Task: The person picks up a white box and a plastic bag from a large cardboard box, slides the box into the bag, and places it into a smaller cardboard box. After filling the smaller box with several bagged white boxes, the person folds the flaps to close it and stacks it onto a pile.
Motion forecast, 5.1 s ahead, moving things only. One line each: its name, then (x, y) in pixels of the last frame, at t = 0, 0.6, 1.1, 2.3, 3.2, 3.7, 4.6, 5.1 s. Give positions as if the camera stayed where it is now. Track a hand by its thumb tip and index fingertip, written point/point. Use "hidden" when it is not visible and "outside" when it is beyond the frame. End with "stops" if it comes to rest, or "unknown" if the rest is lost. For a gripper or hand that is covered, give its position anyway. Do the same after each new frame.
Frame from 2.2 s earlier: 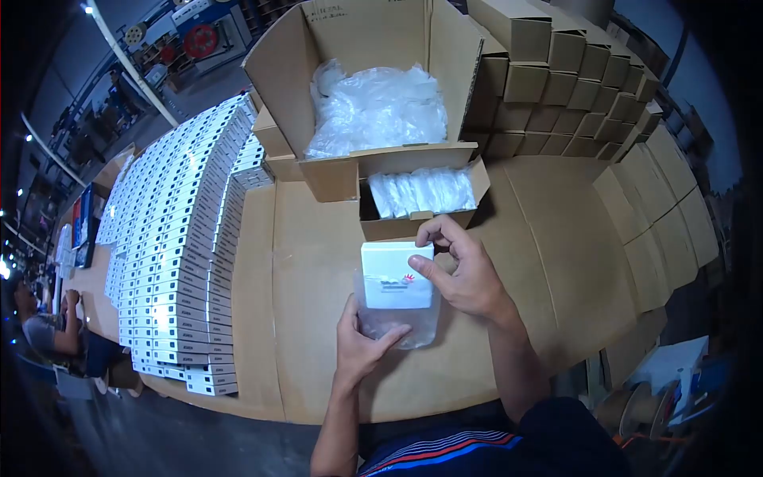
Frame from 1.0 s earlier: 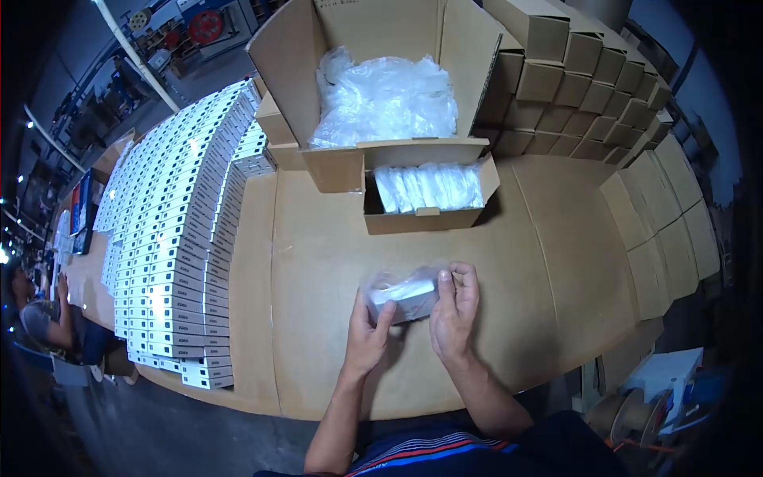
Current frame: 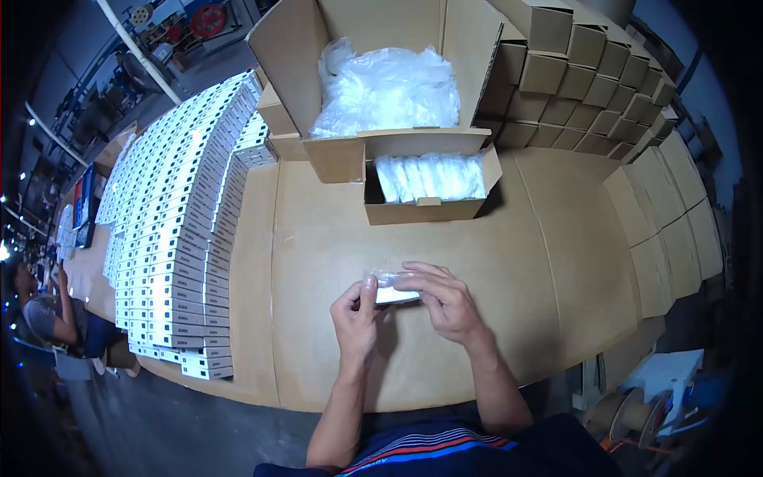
small white box with logo: (395, 290) (395, 286) (400, 285) (369, 175) hidden hidden hidden hidden
clear plastic bag: (390, 284) (386, 281) (397, 292) (369, 172) hidden hidden hidden hidden
small white box with logo: hidden hidden hidden hidden hidden (252, 160) (419, 35) (413, 45)
clear plastic bag: hidden hidden hidden hidden hidden hidden (356, 92) (371, 70)
left hand: (370, 278)/(385, 284) (367, 295)/(355, 263) (383, 294)/(386, 277) (351, 245)/(356, 199) (255, 174)/(247, 154) (248, 172)/(246, 161) (348, 96)/(345, 89) (349, 41)/(346, 50)
right hand: (414, 292)/(402, 279) (410, 298)/(400, 274) (415, 295)/(410, 279) (369, 203)/(372, 193) (291, 188)/(284, 160) (261, 173)/(258, 135) (407, 63)/(397, 45) (392, 63)/(401, 76)

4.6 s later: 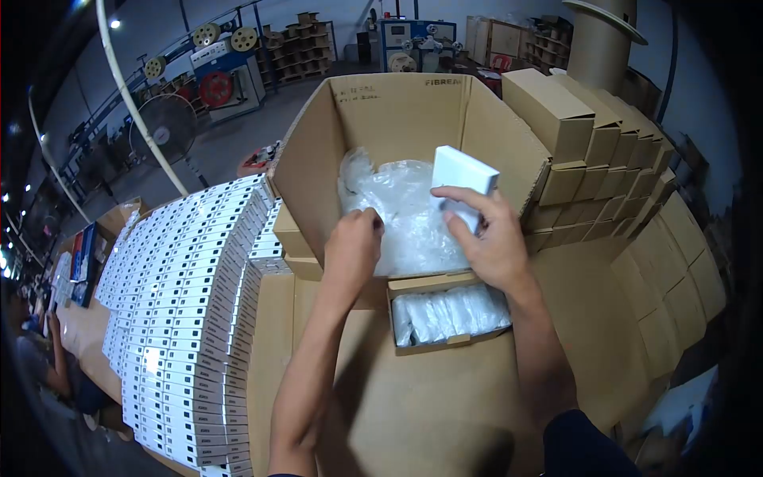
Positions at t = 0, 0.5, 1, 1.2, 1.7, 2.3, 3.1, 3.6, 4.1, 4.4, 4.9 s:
small white box with logo: (464, 181) (451, 186) (471, 279) (484, 335) (455, 397) (462, 407) (457, 411) (466, 405) (488, 398) (474, 407) (454, 409)
clear plastic bag: (384, 227) (408, 217) (441, 349) (432, 402) (414, 427) (432, 448) (426, 438) (412, 424) (439, 406) (424, 419) (431, 433)
left hand: (375, 231)/(372, 223) (385, 182)/(381, 190) (429, 344)/(415, 314) (424, 394)/(413, 400) (377, 447)/(365, 430) (416, 439)/(414, 441) (430, 436)/(421, 432) (359, 412)/(340, 398) (401, 446)/(378, 414) (429, 437)/(418, 418) (434, 441)/(424, 427)
right hand: (450, 215)/(440, 194) (431, 210)/(437, 221) (476, 323)/(480, 314) (465, 388)/(469, 357) (438, 433)/(439, 418) (459, 431)/(455, 423) (439, 443)/(447, 433) (446, 432)/(451, 426) (461, 426)/(467, 416) (458, 440)/(460, 424) (465, 425)/(500, 394)

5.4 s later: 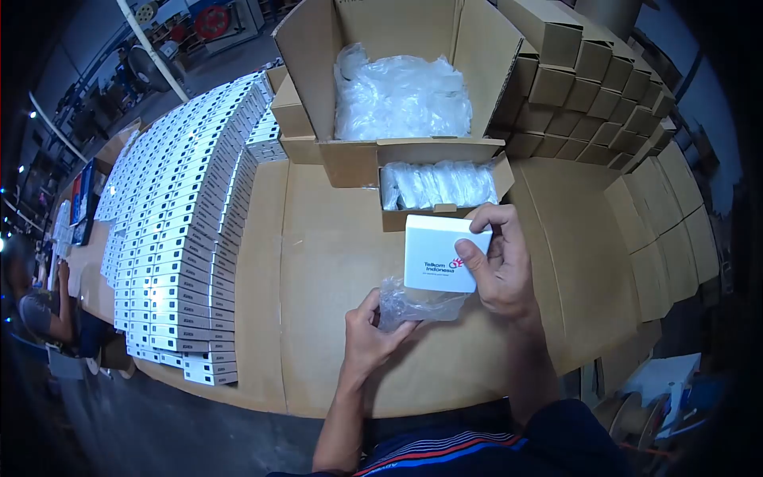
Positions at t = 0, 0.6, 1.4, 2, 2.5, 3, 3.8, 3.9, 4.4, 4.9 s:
small white box with logo: (445, 253) (417, 270) (414, 289) (404, 296) (408, 294) (405, 291) (409, 302) (406, 301) (417, 180) (396, 169)
clear plastic bag: (417, 305) (417, 314) (412, 302) (397, 294) (407, 292) (400, 287) (408, 303) (403, 304) (417, 174) (398, 165)
left hand: (418, 317)/(403, 292) (391, 301)/(396, 285) (375, 290)/(379, 275) (354, 282)/(373, 278) (388, 285)/(401, 280) (372, 278)/(390, 283) (403, 310)/(401, 296) (404, 311)/(402, 297) (411, 242)/(366, 175) (409, 224)/(374, 175)
right hand: (457, 243)/(471, 225) (422, 251)/(434, 232) (449, 275)/(445, 268) (418, 306)/(421, 275) (428, 294)/(420, 284) (430, 306)/(424, 294) (422, 313)/(419, 291) (427, 311)/(423, 294) (429, 200)/(438, 177) (391, 193)/(393, 168)

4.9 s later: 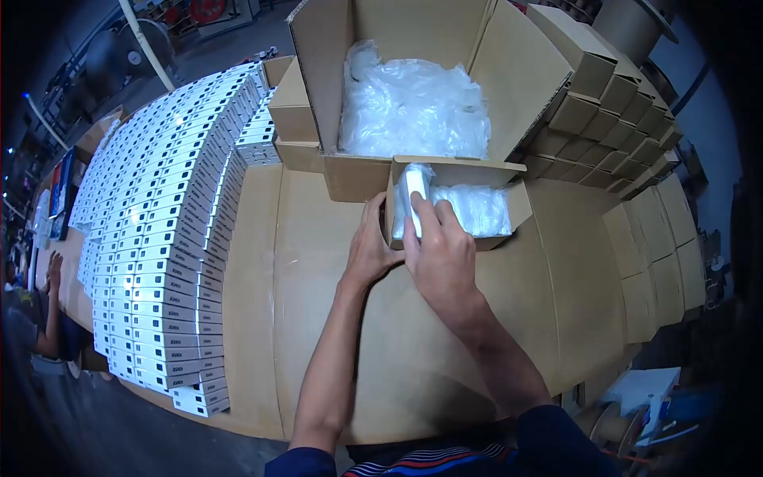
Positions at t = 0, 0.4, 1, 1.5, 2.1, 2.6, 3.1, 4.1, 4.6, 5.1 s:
clear plastic bag: (416, 191) (417, 194) (419, 209) hidden hidden hidden hidden hidden hidden hidden
small brown cardboard box: (457, 210) (457, 208) (463, 207) (481, 224) (496, 306) (480, 304) (486, 302) (486, 308) (489, 308) (478, 308)
left hand: (416, 250)/(382, 193) (415, 247)/(382, 193) (431, 255)/(394, 189) (415, 244)/(385, 202) (389, 228)/(385, 257) (386, 238)/(383, 227) (439, 344)/(396, 254) (410, 297)/(391, 266) (427, 345)/(407, 303) (416, 338)/(423, 326)
right hand: (410, 224)/(416, 198) (400, 241)/(413, 200) (478, 266)/(506, 235) (489, 256)/(508, 205) (515, 316)/(527, 256) (509, 309)/(513, 263) (484, 332)/(509, 246) (485, 303)/(502, 280) (489, 324)/(495, 305) (471, 342)/(477, 337)

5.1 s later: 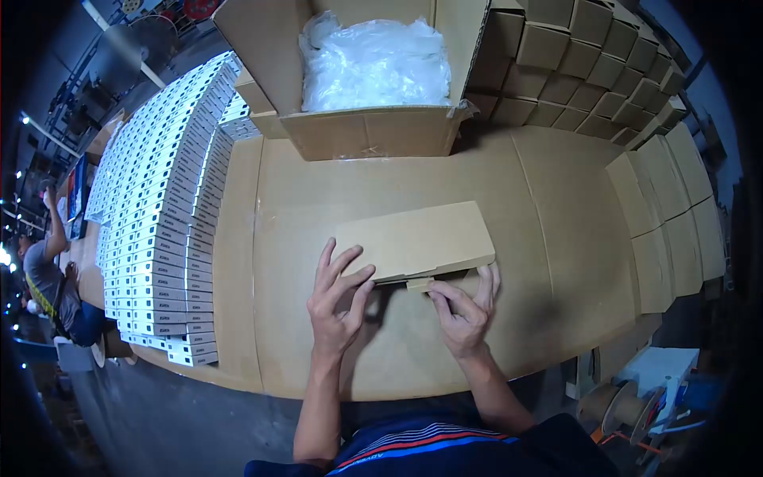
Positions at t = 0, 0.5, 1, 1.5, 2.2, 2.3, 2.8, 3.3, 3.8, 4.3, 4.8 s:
small brown cardboard box: (411, 244) (405, 241) (403, 242) (403, 246) (407, 236) (408, 236) (409, 238) (408, 235) (405, 236) (373, 235) (544, 214)
left hand: (367, 284)/(370, 270) (405, 291)/(410, 277) (414, 290)/(407, 284) (402, 287)/(404, 273) (401, 283)/(398, 277) (401, 283)/(398, 277) (402, 280)/(399, 280) (407, 278)/(397, 258) (400, 269)/(382, 243) (363, 265)/(353, 240) (585, 217)/(591, 191)
right hand: (434, 293)/(437, 286) (474, 268)/(485, 253) (480, 270)/(483, 260) (432, 299)/(433, 256) (432, 279)/(436, 275) (434, 277)/(440, 274) (431, 274)/(440, 275) (432, 278)/(443, 261) (442, 270)/(460, 233) (454, 290)/(498, 217) (627, 272)/(651, 267)

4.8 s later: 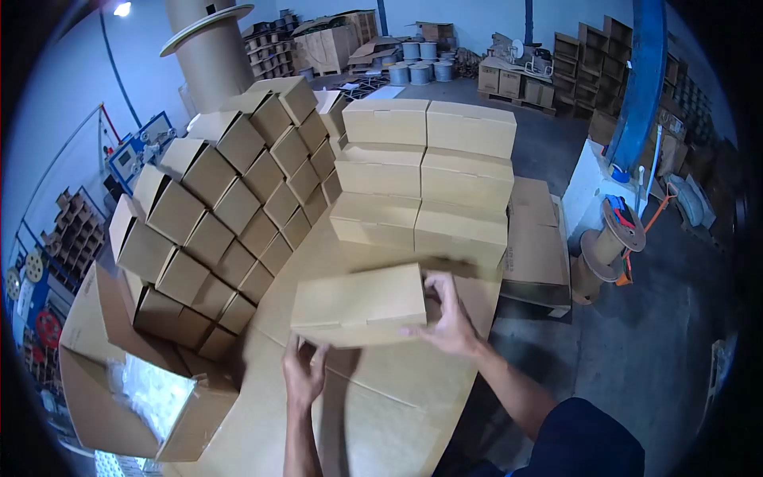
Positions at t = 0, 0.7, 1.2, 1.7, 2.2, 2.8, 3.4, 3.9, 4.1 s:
small brown cardboard box: (360, 305) (366, 153) (367, 149) (400, 144) stops
small brown cardboard box: (137, 238) (137, 238) (137, 238) (137, 238) (140, 243) (83, 274) outside outside outside
left hand: (325, 346)/(309, 322) (346, 161)/(328, 139) (346, 160)/(333, 145) (325, 169)/(309, 158) (144, 202)/(125, 212) (73, 253)/(60, 248) outside outside outside
right hand: (400, 331)/(423, 283) (411, 155)/(428, 138) (416, 156)/(424, 145) (414, 161)/(421, 153) (156, 229)/(138, 204) (135, 248)/(129, 177) outside/(251, 441) outside/(265, 463) outside/(267, 473)

